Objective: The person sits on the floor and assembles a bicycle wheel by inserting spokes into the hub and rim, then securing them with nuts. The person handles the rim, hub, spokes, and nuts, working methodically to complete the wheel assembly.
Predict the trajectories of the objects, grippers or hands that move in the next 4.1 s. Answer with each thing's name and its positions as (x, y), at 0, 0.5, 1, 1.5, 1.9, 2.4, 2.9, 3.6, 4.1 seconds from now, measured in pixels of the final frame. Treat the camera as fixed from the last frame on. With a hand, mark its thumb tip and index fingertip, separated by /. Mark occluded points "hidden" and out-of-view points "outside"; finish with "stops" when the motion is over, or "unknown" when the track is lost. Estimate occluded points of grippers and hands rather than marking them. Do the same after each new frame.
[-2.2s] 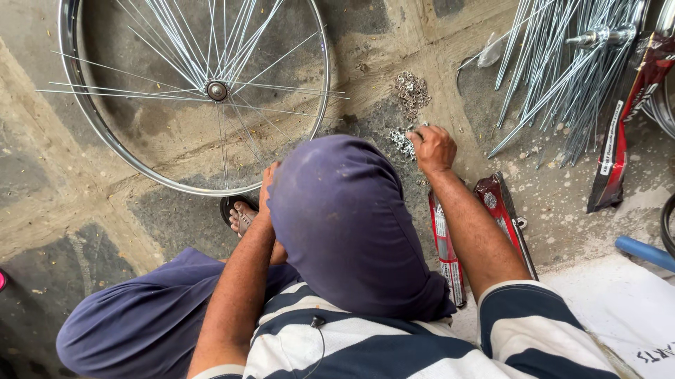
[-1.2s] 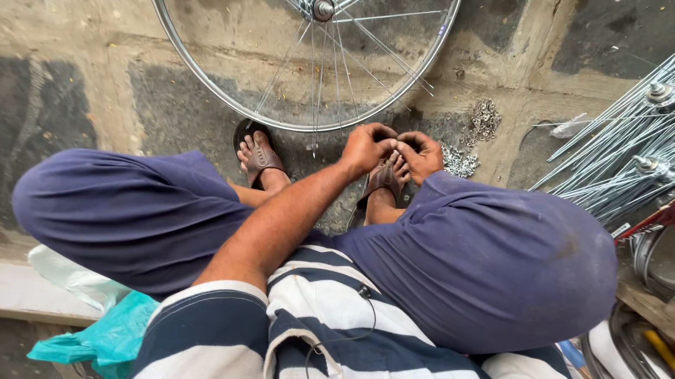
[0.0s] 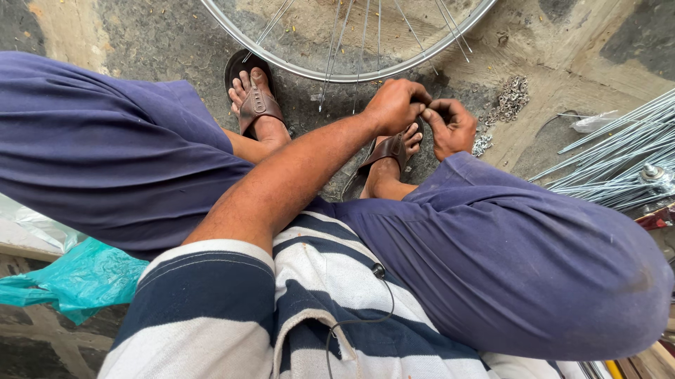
bicycle wheel with silver rim, hub and spokes: (348, 26) outside outside outside outside outside outside outside outside
small silver spoke nut: (426, 107) (427, 108) (453, 89) (450, 86) (454, 85) (454, 83) (453, 82) (451, 83) hidden
left hand: (423, 108)/(427, 102) (371, 80)/(379, 63) (374, 87)/(384, 74) (376, 87)/(385, 75) (376, 86)/(387, 73) (379, 88)/(392, 75) (383, 87)/(394, 73) (380, 88)/(392, 72) (399, 89)/(400, 69)
right hand: (426, 111)/(430, 108) (430, 112)/(434, 105) (455, 95)/(475, 89) (452, 93)/(471, 85) (459, 87)/(462, 83) (468, 78)/(454, 92) (467, 80)/(450, 91) (465, 81)/(449, 93) (465, 77)/(438, 90)

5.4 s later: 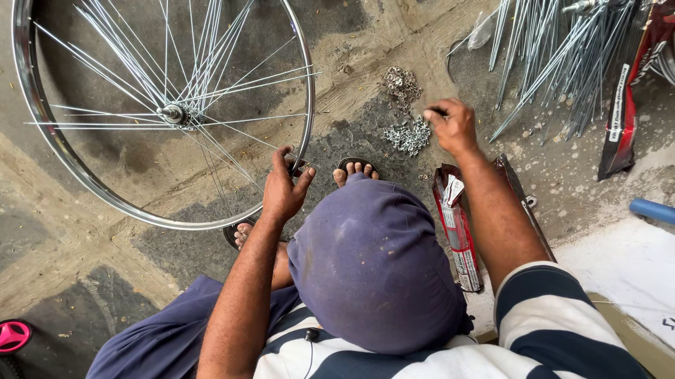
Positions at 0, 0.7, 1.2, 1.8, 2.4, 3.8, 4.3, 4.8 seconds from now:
bicycle wheel with silver rim, hub and spokes: (169, 107) (162, 118) (200, 149) (218, 167) (229, 167) (240, 158) stops
small silver spoke nut: hidden hidden (336, 136) (326, 154) (322, 154) (317, 148) (315, 143) (317, 143)
left hand: (313, 172)/(288, 148) (313, 170)/(288, 147) (303, 163)/(289, 145) (298, 159)/(287, 148) (297, 158)/(289, 150) stops
right hand: (427, 114)/(428, 109) (422, 115)/(424, 113) (343, 139)/(337, 127) (331, 156)/(337, 142) (327, 156)/(331, 142) (318, 145)/(320, 130) (318, 139)/(319, 130) (322, 136)/(320, 129)

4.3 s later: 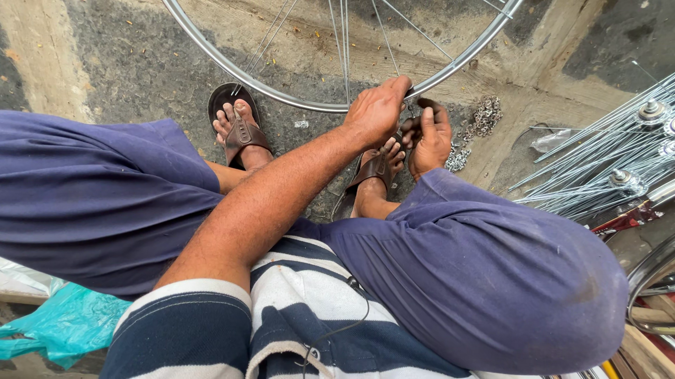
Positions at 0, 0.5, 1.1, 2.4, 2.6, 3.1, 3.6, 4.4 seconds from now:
bicycle wheel with silver rim, hub and spokes: (343, 40) (340, 36) outside outside outside outside outside outside
left hand: (396, 103)/(401, 93) (394, 103)/(400, 93) (371, 38)/(335, 15) outside outside outside (314, 99)/(319, 93) (399, 120)/(394, 123)
right hand: (424, 111)/(423, 103) (425, 111)/(423, 102) (433, 112)/(450, 89) (422, 119)/(468, 93) (425, 118)/(467, 94) (423, 121)/(470, 92) (414, 121)/(478, 93) (493, 89)/(501, 73)

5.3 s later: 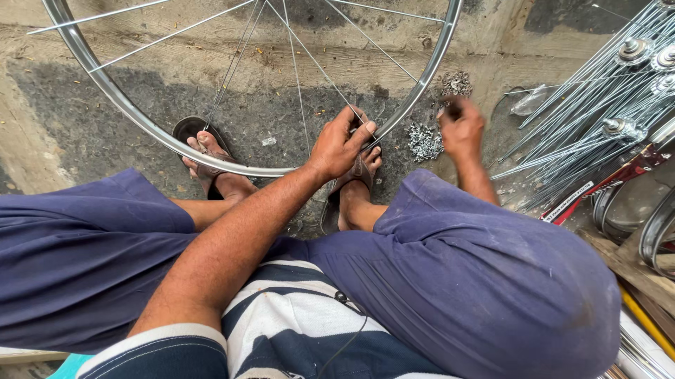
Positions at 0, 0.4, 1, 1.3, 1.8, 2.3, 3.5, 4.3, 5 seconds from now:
bicycle wheel with silver rim, hub and spokes: (258, 63) (261, 62) (269, 72) (271, 73) (270, 72) (272, 65) (258, 54) (254, 49) outside
small silver spoke nut: hidden hidden (411, 134) (396, 140) (390, 138) (393, 136) hidden hidden hidden
left hand: (372, 125)/(363, 122) (374, 127)/(367, 122) (376, 117)/(368, 119) (378, 116)/(374, 124) (378, 116)/(371, 128) (382, 120)/(377, 125) (387, 119)/(375, 119) (388, 119)/(379, 118) (392, 124)/(373, 132)
right hand: (446, 113)/(445, 102) (425, 126)/(428, 129) (418, 134)/(420, 129) (402, 143)/(403, 135) (391, 137)/(406, 133) (391, 134)/(403, 132) (434, 99)/(439, 93) (419, 125)/(421, 123) (421, 128)/(418, 123)

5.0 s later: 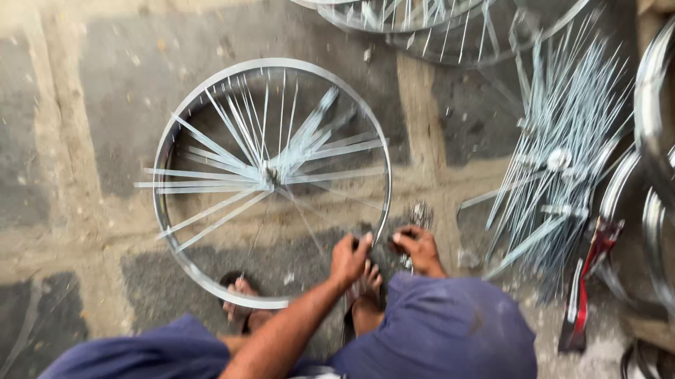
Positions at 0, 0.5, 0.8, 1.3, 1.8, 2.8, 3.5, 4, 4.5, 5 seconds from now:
bicycle wheel with silver rim, hub and spokes: (272, 181) (273, 189) (271, 196) (277, 214) (279, 213) (279, 215) (276, 217) (270, 215) (266, 219) (266, 222)
small silver spoke nut: hidden (386, 237) (384, 239) (382, 240) (391, 233) (369, 248) (368, 249) (368, 249) hidden hidden
left hand: (370, 237)/(361, 248) (381, 245)/(380, 234) (378, 238)/(376, 232) (378, 240)/(377, 234) (370, 244)/(369, 233) (354, 235)/(351, 236) (354, 234)/(351, 237) (357, 239)/(354, 239) stops
right hand: (397, 236)/(394, 233) (392, 241)/(390, 236) (390, 241)/(392, 237) (383, 241)/(384, 236) (392, 235)/(393, 229) (373, 251)/(380, 244) (367, 247)/(379, 247) (367, 246)/(376, 241) (409, 227)/(412, 223) (407, 228)/(410, 223)

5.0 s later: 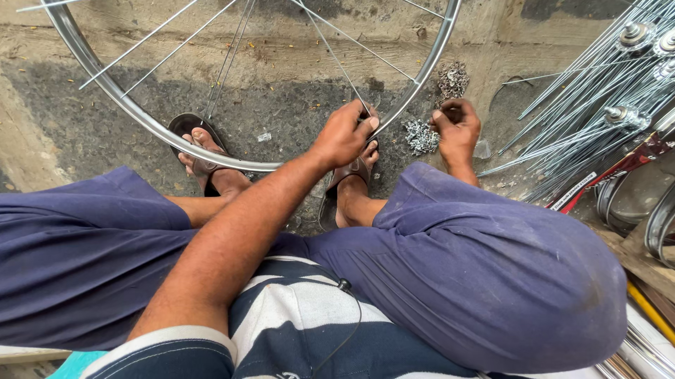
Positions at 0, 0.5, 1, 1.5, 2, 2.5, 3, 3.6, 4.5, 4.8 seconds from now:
bicycle wheel with silver rim, hub and spokes: (255, 61) (254, 65) (259, 70) (267, 74) (260, 71) (265, 64) (275, 52) (265, 52) (271, 49) (277, 28)
left hand: (378, 121)/(369, 119) (378, 119)/(369, 117) (377, 117)/(361, 118) (380, 113)/(369, 113) (377, 114)/(367, 112) (377, 118)/(373, 114) (392, 143)/(386, 126) (394, 127)/(392, 120) (393, 127)/(398, 120) (391, 133)/(396, 119)
right hand: (436, 112)/(442, 106) (431, 119)/(433, 105) (419, 124)/(411, 120) (415, 127)/(410, 121) (416, 126)/(414, 121) (407, 126)/(410, 122) (420, 131)/(416, 126) (411, 133)/(414, 130) (401, 134)/(409, 123) (404, 133)/(412, 123)

